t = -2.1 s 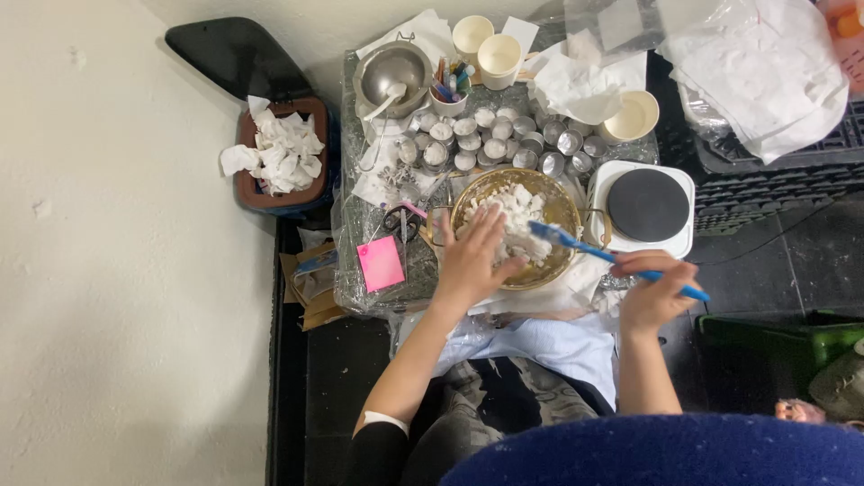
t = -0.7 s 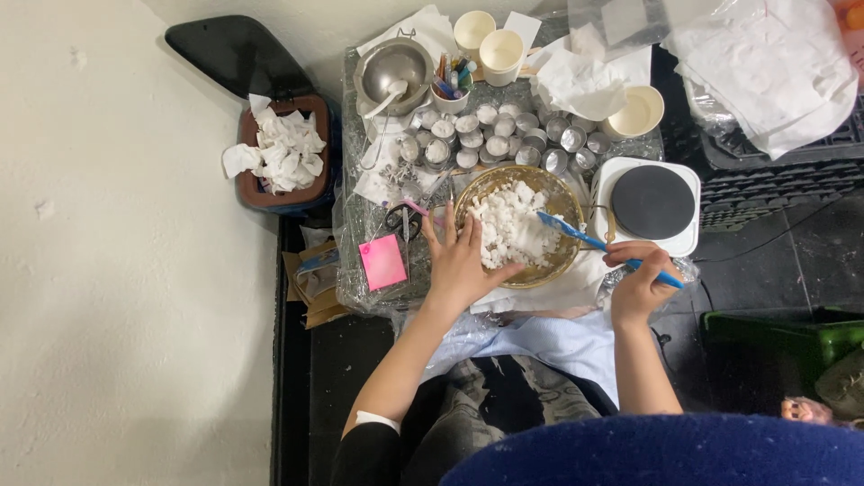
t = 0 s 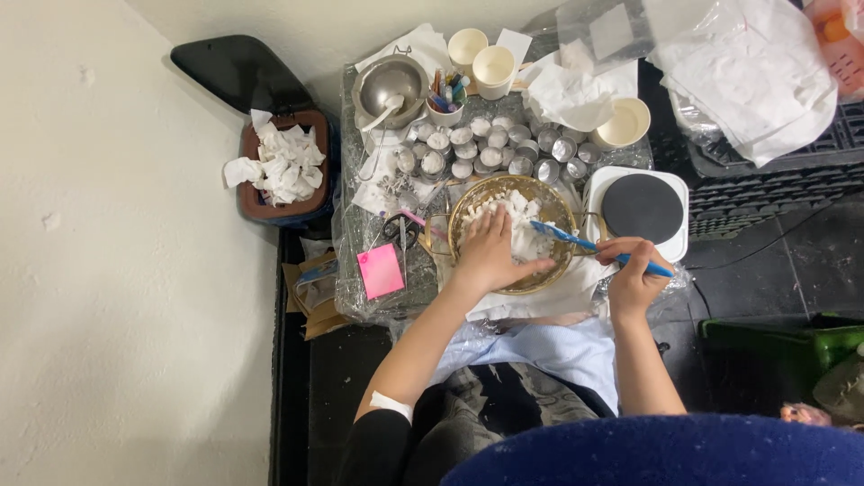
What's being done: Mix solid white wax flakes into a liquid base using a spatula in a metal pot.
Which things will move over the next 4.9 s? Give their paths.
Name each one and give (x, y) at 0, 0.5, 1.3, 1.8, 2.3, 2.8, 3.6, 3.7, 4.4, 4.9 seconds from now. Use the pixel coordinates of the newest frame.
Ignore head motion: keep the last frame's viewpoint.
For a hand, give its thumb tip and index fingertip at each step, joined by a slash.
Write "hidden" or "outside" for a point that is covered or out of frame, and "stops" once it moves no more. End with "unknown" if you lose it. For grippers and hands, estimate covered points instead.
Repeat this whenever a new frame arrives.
blue silicone spatula: (597, 248) (609, 242) (519, 263) (547, 186) (479, 197) (542, 269) (561, 197) (572, 207) (570, 212) (569, 196)
left hand: (551, 267)/(502, 209) (493, 242)/(500, 226) (469, 213)/(460, 189) (461, 228)/(449, 200) (446, 222)/(454, 185) (454, 224)/(460, 188) (491, 234)/(446, 207) stops
right hand: (650, 239)/(609, 254) (662, 224)/(620, 242) (523, 279)/(519, 281) (585, 149)/(559, 177) (471, 152)/(474, 187) (552, 252)/(557, 279) (544, 196)/(553, 194) (567, 182)/(569, 199) (554, 211)/(564, 203) (555, 199)/(563, 194)

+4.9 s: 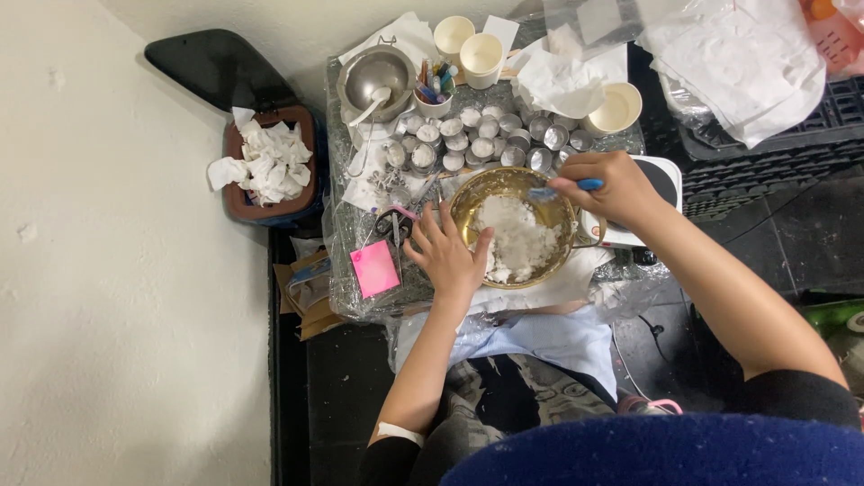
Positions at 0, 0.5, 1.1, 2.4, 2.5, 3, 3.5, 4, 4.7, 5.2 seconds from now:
blue silicone spatula: (564, 189) (570, 174) (576, 274) (543, 271) (544, 271) (545, 270) (547, 267) (544, 266) stops
gold metal pot with two handles: (510, 227) (499, 234) (497, 234) (468, 240) stops
left hand: (491, 227)/(441, 204) (522, 247)/(484, 199) (525, 207)/(547, 192) (526, 196)/(524, 183) (552, 201)/(550, 192) (558, 207)/(561, 200) (562, 208)/(562, 201) (571, 188)/(566, 187) (468, 224)/(468, 221) (490, 213)/(500, 188)
right hand: (551, 192)/(558, 187) (588, 147)/(573, 169) (589, 280)/(577, 290) (548, 262)/(540, 262) (544, 264)/(540, 263) (538, 272)/(535, 271) (537, 272)/(534, 270) (536, 274)/(536, 270) (537, 271)/(535, 268) (542, 255)/(537, 257)

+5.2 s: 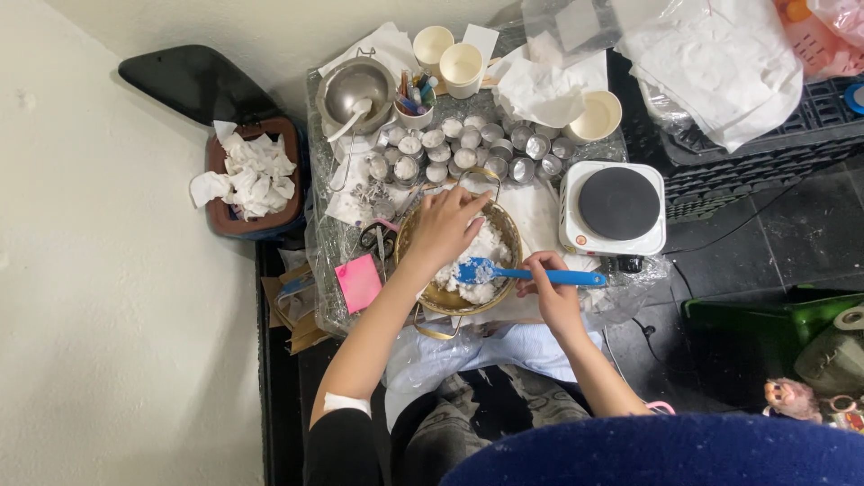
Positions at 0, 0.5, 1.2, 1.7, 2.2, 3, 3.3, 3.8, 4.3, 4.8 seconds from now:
blue silicone spatula: (528, 275) (536, 272) (533, 274) (534, 276) (530, 275) (512, 318) stops
left hand: (479, 222)/(488, 197) (476, 227)/(501, 211) (491, 240)/(502, 233) (467, 219)/(473, 193) (473, 222)/(483, 198) (458, 232)/(448, 234) (434, 231)/(465, 228) (369, 250)/(443, 238) (352, 261)/(429, 226) (342, 265)/(422, 238)
right hand: (533, 262)/(529, 264) (531, 264)/(527, 266) (533, 265)/(527, 266) (532, 266)/(527, 269) (530, 266)/(524, 269) (536, 327)/(532, 328) (475, 267)/(470, 232) (426, 305)/(422, 252) (400, 308)/(378, 271) (424, 300)/(403, 267)

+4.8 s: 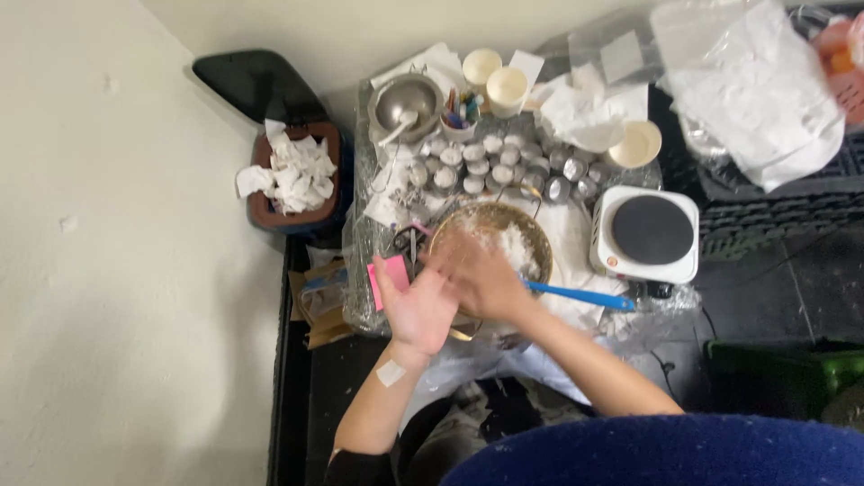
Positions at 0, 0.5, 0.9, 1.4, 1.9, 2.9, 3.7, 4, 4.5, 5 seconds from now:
blue silicone spatula: (559, 292) (559, 292) (559, 292) (545, 287) (572, 283) (580, 279) (557, 245) (548, 235) (551, 242) (533, 238)
left hand: (376, 257)/(455, 237) (519, 326)/(518, 261) (476, 286)/(470, 250) (471, 267)/(473, 249) (454, 240)/(439, 217) (458, 247)/(455, 231) (477, 255)/(460, 222) (479, 257)/(459, 223) (485, 256)/(470, 219) (491, 260)/(476, 220)
right hand: (449, 299)/(433, 265) (555, 198)/(487, 197) (524, 243)/(526, 220) (580, 303)/(585, 280) (589, 289)/(601, 273) (603, 285)/(603, 270) (575, 261)/(577, 251) (569, 251)/(569, 240) (565, 249)/(562, 235) (540, 254)/(541, 239)

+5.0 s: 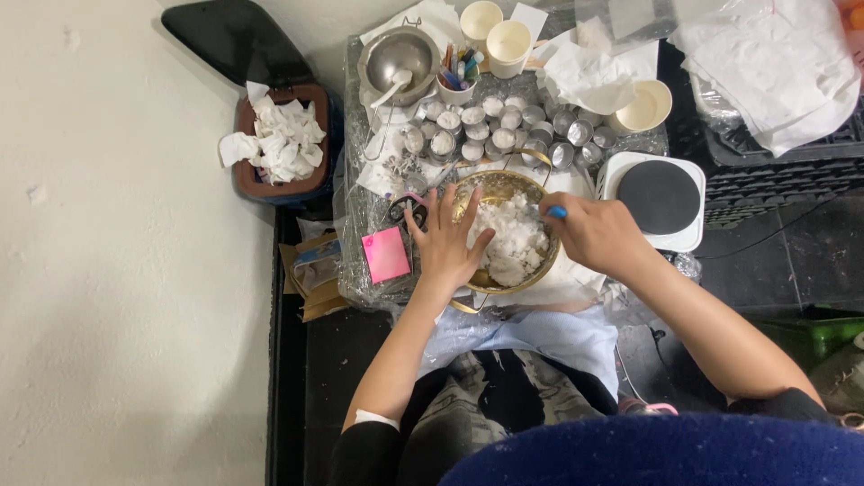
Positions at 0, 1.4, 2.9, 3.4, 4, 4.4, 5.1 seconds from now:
blue silicone spatula: (549, 216) (552, 237) (518, 251) (508, 255) (560, 252) (530, 260) (557, 222)
left hand: (491, 232)/(476, 190) (476, 227)/(465, 186) (473, 228)/(457, 185) (476, 229)/(453, 186) (464, 232)/(443, 192) (458, 236)/(447, 194) (475, 232)/(450, 198)
right hand: (544, 227)/(546, 211) (582, 227)/(592, 223) (522, 266)/(520, 265) (523, 267)/(519, 277) (596, 239)/(575, 265) (569, 256)/(548, 277) (592, 235)/(566, 234)

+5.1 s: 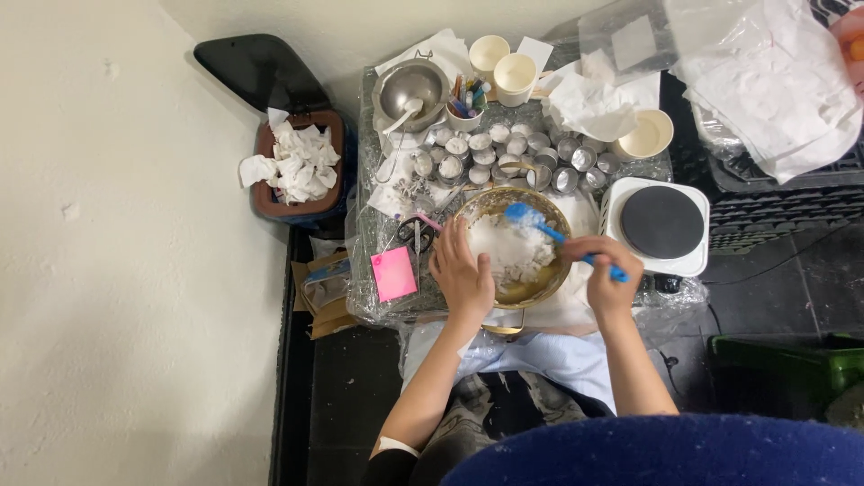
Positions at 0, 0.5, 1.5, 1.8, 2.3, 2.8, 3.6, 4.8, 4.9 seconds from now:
blue silicone spatula: (564, 242) (554, 257) (568, 250) (558, 272) (528, 262) (524, 262) (526, 243) (518, 242) (521, 232)
left hand: (484, 250)/(461, 218) (498, 247)/(458, 218) (511, 258)/(477, 213) (499, 237)/(465, 203) (482, 249)/(463, 209) (483, 252)/(460, 210) (486, 264)/(471, 220) stops
right hand: (599, 255)/(574, 254) (571, 271)/(555, 272) (597, 244)/(579, 267) (560, 291)/(558, 287) (531, 277)/(527, 282) (548, 253)/(536, 282) (538, 221)/(536, 248) (526, 205)/(527, 226) (528, 195)/(531, 223)

